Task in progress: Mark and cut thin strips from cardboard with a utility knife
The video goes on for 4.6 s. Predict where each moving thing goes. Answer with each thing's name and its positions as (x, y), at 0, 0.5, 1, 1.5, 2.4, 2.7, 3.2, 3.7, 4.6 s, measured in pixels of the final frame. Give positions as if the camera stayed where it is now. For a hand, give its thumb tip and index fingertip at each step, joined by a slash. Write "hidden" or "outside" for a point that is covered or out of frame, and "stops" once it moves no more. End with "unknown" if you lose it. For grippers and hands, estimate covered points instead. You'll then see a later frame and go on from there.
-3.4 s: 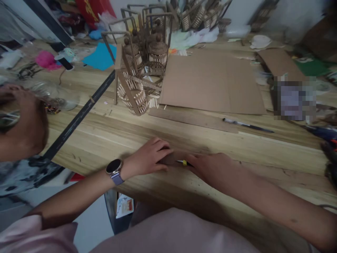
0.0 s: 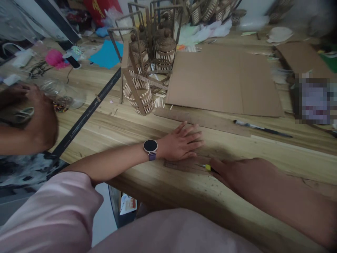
yellow and black utility knife: hidden (180, 166) (189, 168) (253, 151) stops
long printed cardboard strip: (247, 172) (245, 173) (246, 174) (243, 172) (226, 159) (222, 159) (218, 159) (199, 153) (206, 157)
left hand: (195, 156)/(202, 144) (194, 155)/(202, 143) (194, 156)/(202, 143) (197, 157)/(198, 146) (179, 145)/(181, 145) (182, 150)/(178, 151) (174, 149)/(180, 148) (151, 143)/(156, 145) (154, 141)/(163, 139)

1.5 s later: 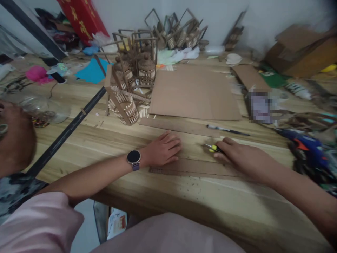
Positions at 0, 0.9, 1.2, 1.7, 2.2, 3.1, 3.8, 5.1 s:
long printed cardboard strip: (216, 169) (202, 159) (200, 159) (197, 160) (182, 157) (187, 159) (191, 160) (192, 164)
left hand: (179, 160)/(180, 150) (162, 150)/(165, 151) (166, 155)/(163, 157) (159, 155)/(164, 154) (138, 151)/(142, 153) (140, 149)/(148, 147) (181, 158)/(178, 161) (184, 164)/(178, 164)
right hand: (214, 154)/(216, 154) (207, 161)/(204, 164) (199, 159)/(195, 160) (200, 159)/(192, 154) unknown

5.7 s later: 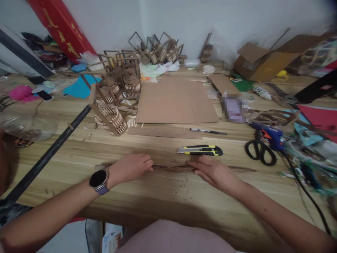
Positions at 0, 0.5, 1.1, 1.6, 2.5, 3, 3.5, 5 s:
yellow and black utility knife: (201, 150) (201, 150) (201, 150) (201, 150) (200, 150) (260, 167) (287, 190) (279, 195)
left hand: (151, 168)/(145, 169) (151, 169)/(145, 170) (121, 166)/(129, 162) (112, 167)/(131, 159) (185, 200)/(189, 173) (183, 201)/(189, 174) (182, 201)/(190, 174) (218, 173)/(225, 172)
right hand: (196, 170)/(188, 165) (220, 170)/(211, 167) (235, 171)/(223, 165) (240, 178)/(228, 165) (207, 154)/(202, 144) (266, 174)/(252, 174) (289, 196)/(286, 210) (279, 202)/(271, 183)

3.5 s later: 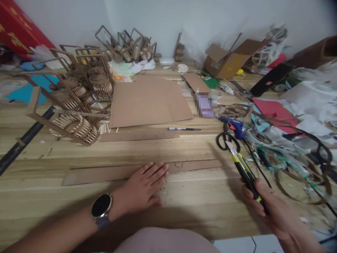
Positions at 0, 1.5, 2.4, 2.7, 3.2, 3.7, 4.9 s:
yellow and black utility knife: (245, 176) (241, 179) (235, 173) (235, 172) (234, 175) (232, 175) (227, 180)
long printed cardboard strip: (153, 170) (150, 170) (147, 165) (149, 164) (149, 165) (149, 165) (146, 172)
left hand: (162, 204)/(169, 175) (195, 169)/(200, 166) (194, 177)/(200, 163) (200, 182)/(202, 162) (200, 180)/(202, 162) (200, 180)/(203, 162) (193, 179)/(197, 162)
right hand: (248, 180)/(247, 191) (243, 184)/(237, 168) (235, 179)/(231, 166) (235, 177)/(231, 164) (234, 180)/(232, 168) (233, 181)/(230, 169) (227, 185)/(227, 172)

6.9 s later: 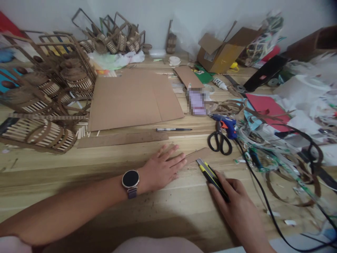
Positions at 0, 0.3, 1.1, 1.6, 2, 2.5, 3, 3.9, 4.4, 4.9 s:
yellow and black utility knife: (213, 180) (211, 182) (209, 185) (209, 187) (209, 189) (236, 202) (229, 190) (232, 181) (226, 165) (211, 169)
long printed cardboard strip: (142, 178) (143, 179) (152, 176) (154, 177) (154, 176) (145, 176) (145, 179) (137, 181) stops
left hand: (180, 176)/(187, 162) (180, 176)/(187, 162) (180, 175)/(187, 163) (179, 174)/(188, 162) (178, 174)/(188, 162) (165, 176)/(161, 168) (160, 180)/(158, 177) (152, 180)/(157, 182) (153, 184)/(161, 177) (156, 188)/(161, 180)
right hand: (214, 188)/(214, 173) (211, 190)/(211, 174) (208, 192)/(210, 176) (207, 194)/(211, 177) (208, 196)/(211, 180) (229, 201)/(230, 198) (228, 185)/(222, 190) (234, 190)/(222, 191) (225, 173)/(220, 164) unknown

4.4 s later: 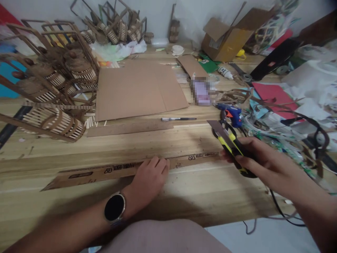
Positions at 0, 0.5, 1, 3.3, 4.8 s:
yellow and black utility knife: (232, 147) (216, 153) (205, 158) (193, 161) (227, 152)
long printed cardboard strip: (145, 167) (144, 168) (144, 169) (161, 168) (156, 166)
left hand: (160, 169)/(167, 163) (163, 172)/(168, 166) (164, 171)/(171, 161) (149, 173)/(153, 167) (145, 171)/(154, 166)

